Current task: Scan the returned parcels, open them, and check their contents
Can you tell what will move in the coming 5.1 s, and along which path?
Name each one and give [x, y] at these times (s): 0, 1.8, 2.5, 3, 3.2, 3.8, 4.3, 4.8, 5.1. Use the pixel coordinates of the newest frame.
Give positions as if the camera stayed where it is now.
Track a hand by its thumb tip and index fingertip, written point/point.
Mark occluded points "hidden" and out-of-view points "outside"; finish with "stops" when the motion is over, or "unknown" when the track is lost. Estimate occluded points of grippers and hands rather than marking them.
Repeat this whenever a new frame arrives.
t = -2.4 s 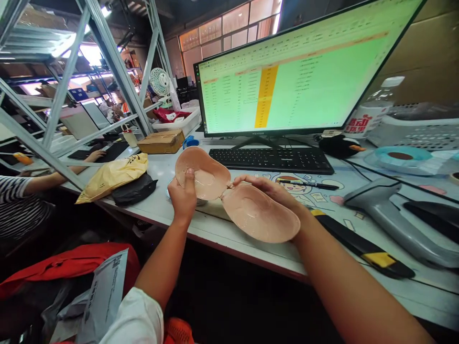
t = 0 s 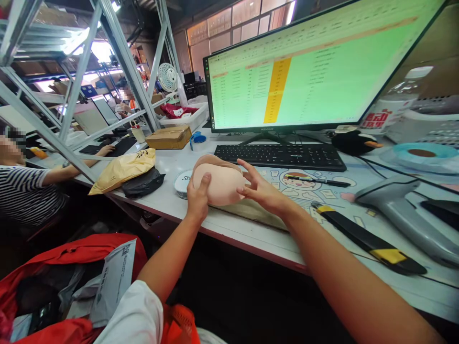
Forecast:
beige adhesive bra: [219, 182] [226, 195] [199, 306] [178, 324] [188, 322] hidden hidden hidden hidden
clear oval Sbeauty zip pouch: [186, 183] [221, 186] [203, 291] [186, 307] [195, 308] [186, 271] [187, 274] [190, 279] [197, 283]
left hand: [208, 172]/[204, 167] [205, 177]/[206, 182] [176, 299]/[181, 253] [153, 303]/[167, 274] [167, 305]/[178, 271] [163, 274]/[171, 255] [164, 283]/[166, 260] [167, 292]/[167, 265] [174, 297]/[175, 267]
right hand: [235, 188]/[236, 160] [243, 182]/[238, 166] [218, 299]/[221, 261] [196, 330]/[206, 271] [202, 325]/[212, 272] outside/[197, 338] [208, 341]/[202, 323] outside/[211, 331] outside/[220, 336]

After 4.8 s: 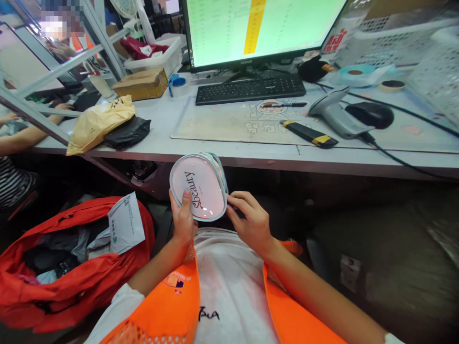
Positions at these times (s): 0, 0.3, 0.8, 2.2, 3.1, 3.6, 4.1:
clear oval Sbeauty zip pouch: [199, 187] [204, 189] [240, 207] [282, 257] [289, 250] [241, 133] [241, 134]
left hand: [187, 188]/[179, 181] [193, 190]/[186, 180] [223, 211]/[213, 184] [240, 260]/[257, 201] [251, 258]/[263, 190] [229, 108]/[220, 108] [220, 88]/[215, 90]
right hand: [229, 206]/[222, 199] [235, 203]/[228, 200] [280, 173]/[273, 172] [317, 239]/[285, 236] [270, 213]/[256, 214] [407, 79]/[412, 72] [369, 106]/[374, 90]

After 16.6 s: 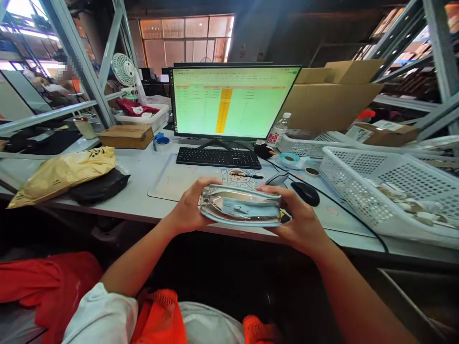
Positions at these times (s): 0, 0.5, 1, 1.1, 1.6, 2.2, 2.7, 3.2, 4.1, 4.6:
beige adhesive bra: [238, 207] [247, 223] [226, 204] [218, 203] [219, 210] [208, 196] [221, 200] [235, 204] [255, 220] [234, 217]
clear oval Sbeauty zip pouch: [239, 205] [249, 214] [226, 203] [219, 195] [219, 205] [207, 198] [212, 212] [205, 208] stops
left hand: [226, 221]/[218, 183] [229, 220]/[233, 201] [203, 205]/[201, 192] [197, 204]/[208, 193] [197, 215]/[208, 206] [197, 206]/[189, 193] [207, 225]/[203, 201] [196, 208]/[195, 194] [200, 223]/[196, 199] [202, 220]/[200, 200]
right hand: [257, 219]/[260, 192] [253, 225]/[268, 185] [262, 211]/[260, 194] [245, 214]/[247, 204] [243, 205]/[242, 208] [236, 194]/[234, 199] [210, 225]/[206, 212] [258, 209]/[250, 199] [266, 241]/[260, 217] [242, 233]/[243, 207]

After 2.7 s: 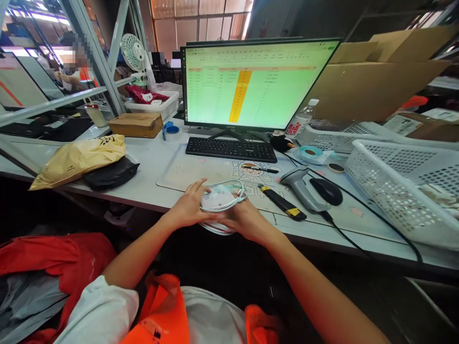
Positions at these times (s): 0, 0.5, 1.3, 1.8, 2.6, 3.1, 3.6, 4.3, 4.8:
beige adhesive bra: [233, 192] [248, 197] [270, 216] [246, 210] [213, 208] [227, 219] [246, 292] [239, 291] [233, 293]
clear oval Sbeauty zip pouch: [222, 204] [215, 200] [216, 202] [217, 200] [212, 201] [226, 217] [240, 279] [234, 282] [226, 280]
left hand: [216, 217]/[213, 192] [206, 199]/[204, 184] [209, 215]/[206, 190] [211, 211]/[210, 191] [204, 201]/[208, 189] [214, 209]/[201, 185] [212, 262]/[211, 217] [224, 275]/[230, 224] [216, 245]/[221, 226]
right hand: [219, 217]/[216, 204] [274, 204]/[265, 193] [279, 238]/[274, 212] [253, 227]/[257, 201] [227, 220]/[217, 215] [231, 218]/[229, 207] [297, 246]/[294, 239] [233, 249]/[213, 244] [244, 243]/[243, 249]

